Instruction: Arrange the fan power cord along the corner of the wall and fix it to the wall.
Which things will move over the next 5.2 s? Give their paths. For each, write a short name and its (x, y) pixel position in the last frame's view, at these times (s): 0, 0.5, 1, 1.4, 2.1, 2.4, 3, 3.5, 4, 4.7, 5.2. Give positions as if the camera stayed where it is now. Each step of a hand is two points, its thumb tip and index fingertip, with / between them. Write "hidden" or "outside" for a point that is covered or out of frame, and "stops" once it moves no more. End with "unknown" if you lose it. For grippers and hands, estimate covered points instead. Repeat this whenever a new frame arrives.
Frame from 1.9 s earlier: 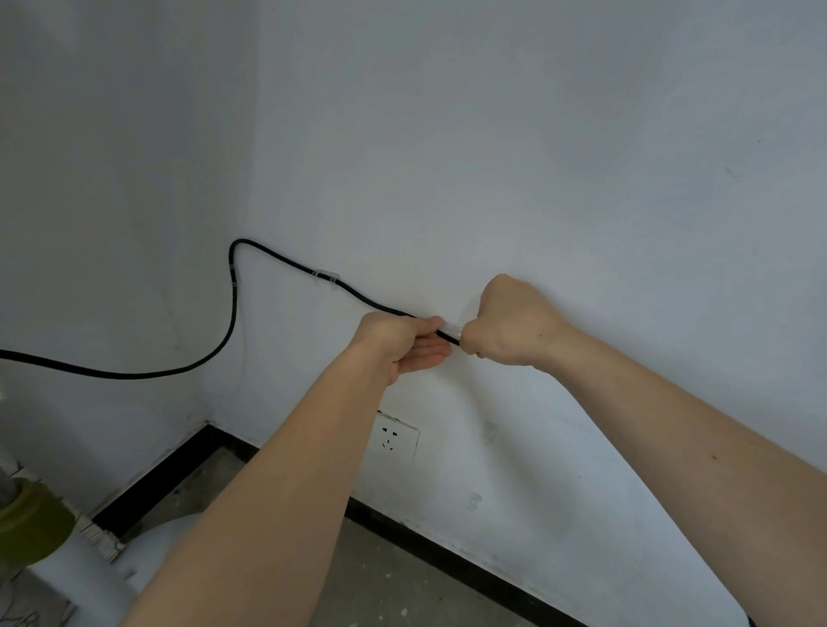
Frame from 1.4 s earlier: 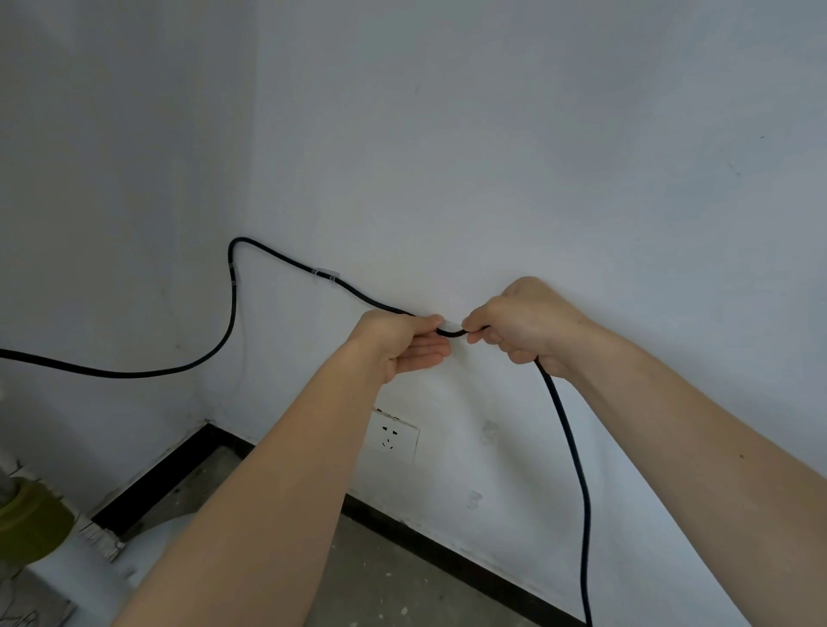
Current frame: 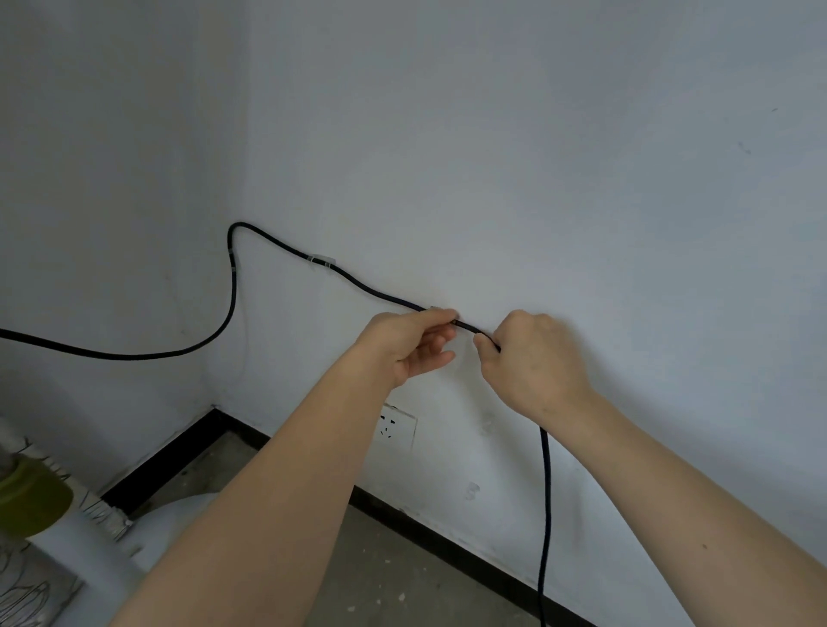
black fan power cord with plug: (467, 327) (479, 342) (478, 354) (487, 356) (477, 378) (479, 387) (480, 396) (481, 397) (479, 395) (482, 401) (482, 401)
left hand: (460, 316)/(453, 325) (461, 315)/(453, 323) (454, 309)/(456, 325) (478, 430)/(483, 425) (481, 431)/(488, 427) (479, 426)/(481, 421) (493, 420)/(491, 435) (489, 419)/(481, 439) (488, 417)/(480, 436) (491, 417)/(490, 430) (488, 428)/(480, 442)
right hand: (480, 326)/(511, 354) (523, 425)/(503, 475) (508, 453)/(508, 506) (513, 458)/(506, 484) (476, 450)/(456, 485) (480, 452)/(461, 496) (489, 451)/(475, 492) (496, 450)/(494, 482) (500, 448)/(507, 465) (508, 438)/(535, 476) (495, 443)/(511, 501)

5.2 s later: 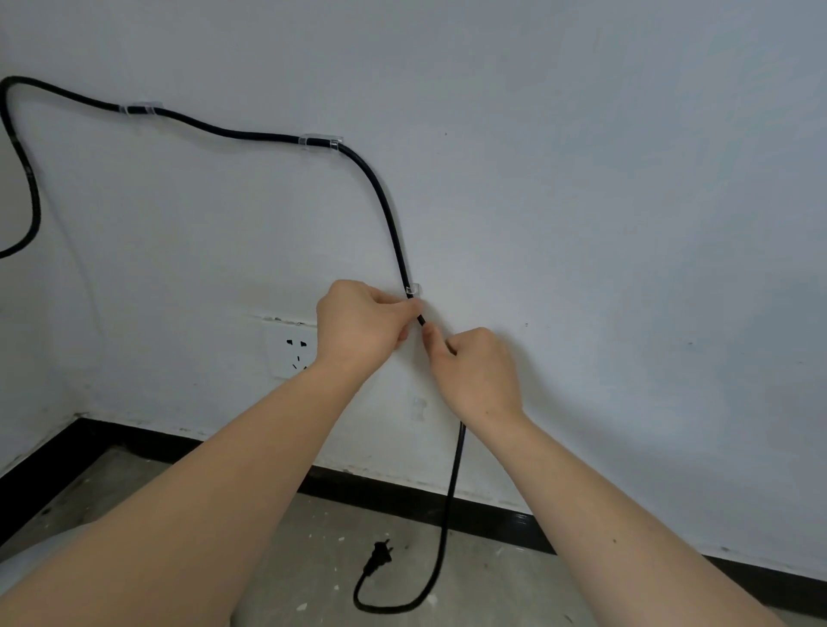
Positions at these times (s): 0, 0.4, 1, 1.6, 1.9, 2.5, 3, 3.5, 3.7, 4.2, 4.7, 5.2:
black fan power cord with plug: (402, 268) (404, 280) (410, 293) stops
left hand: (416, 300)/(410, 322) (418, 295)/(408, 319) (414, 297)/(407, 322) (422, 306)/(411, 315) (403, 401)/(407, 392) (420, 409)/(414, 401) (414, 405)/(417, 399) (425, 398)/(414, 404) (422, 394)/(416, 404) (416, 408)/(414, 422) (414, 413)/(412, 424) (413, 417)/(406, 429)
right hand: (428, 321)/(459, 376) (425, 364)/(415, 394) (414, 427)/(403, 471) (428, 457)/(408, 475) (417, 449)/(399, 478) (404, 444)/(390, 490) (387, 444)/(385, 498) (400, 442)/(404, 493) (400, 441)/(396, 487) (402, 440)/(401, 487) (415, 451)/(405, 425) (431, 454)/(415, 434)

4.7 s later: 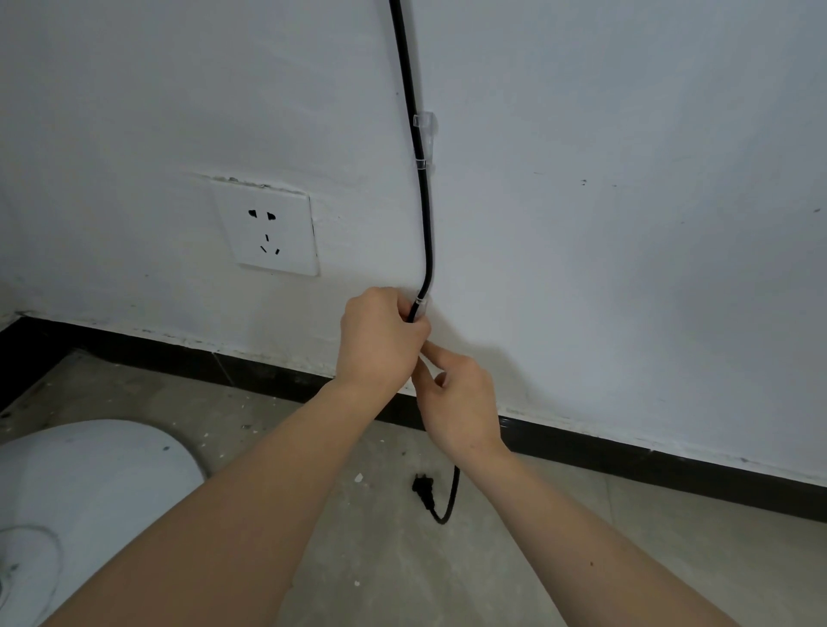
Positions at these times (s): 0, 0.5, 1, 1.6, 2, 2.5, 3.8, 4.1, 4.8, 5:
black fan power cord with plug: (420, 154) (419, 153) (420, 154) (421, 152) (421, 152) (422, 151) (432, 171) (436, 172) (443, 182) (449, 180)
left hand: (417, 311)/(414, 324) (415, 316)/(407, 330) (414, 314)/(403, 328) (419, 317)/(414, 304) (409, 313)/(417, 302) (421, 311)/(418, 315) (372, 360)/(375, 374) (375, 463)/(367, 517) (308, 417)/(306, 405) (321, 409)/(319, 412)
right hand: (417, 354)/(405, 326) (437, 358)/(417, 337) (443, 361)/(431, 353) (437, 351)/(434, 377) (416, 333)/(407, 332) (422, 331)/(428, 363) (409, 382)/(416, 415) (401, 380)/(390, 417) (396, 391)/(390, 409) (402, 385)/(402, 400)

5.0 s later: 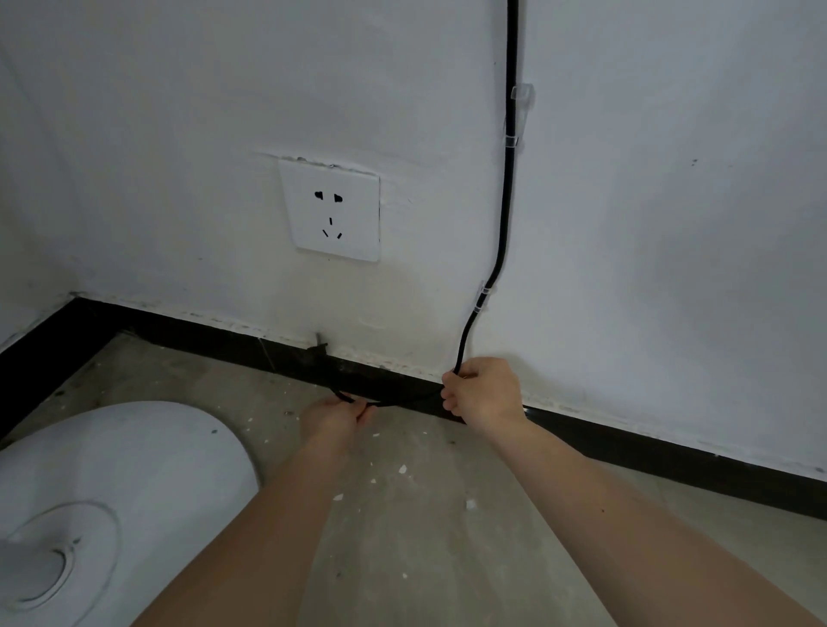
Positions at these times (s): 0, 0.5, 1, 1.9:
left hand: (366, 399)/(365, 402) (369, 390)/(372, 401) (325, 342)/(330, 353) (362, 371)/(328, 354)
right hand: (452, 377)/(451, 392) (439, 395)/(445, 404) (444, 374)/(434, 376) (446, 376)/(469, 390)

